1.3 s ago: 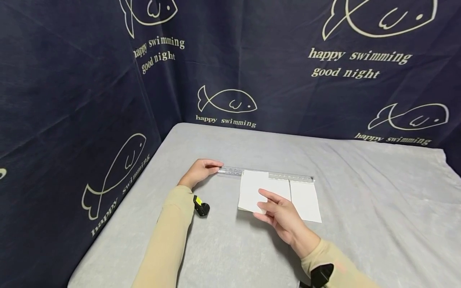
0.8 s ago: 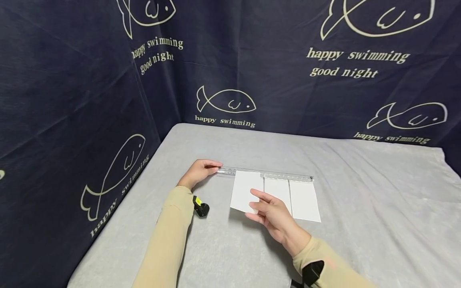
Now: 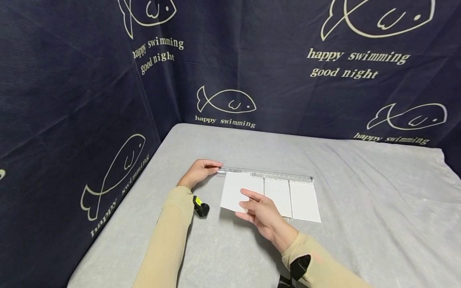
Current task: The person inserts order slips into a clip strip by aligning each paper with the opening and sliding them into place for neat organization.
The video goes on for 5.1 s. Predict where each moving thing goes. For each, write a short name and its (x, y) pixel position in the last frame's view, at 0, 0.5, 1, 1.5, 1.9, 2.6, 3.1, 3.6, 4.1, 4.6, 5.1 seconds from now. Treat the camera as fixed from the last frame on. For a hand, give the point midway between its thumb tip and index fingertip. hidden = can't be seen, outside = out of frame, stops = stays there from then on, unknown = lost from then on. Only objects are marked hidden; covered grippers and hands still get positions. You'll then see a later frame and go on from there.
white paper order slip: (236, 192) (230, 191) (225, 191) (222, 192) (221, 190) (226, 186) stops
right hand: (244, 198) (238, 197) (233, 197) (229, 197) (229, 196) (233, 191) (233, 191) (233, 191) (232, 194) (232, 196) (232, 203)

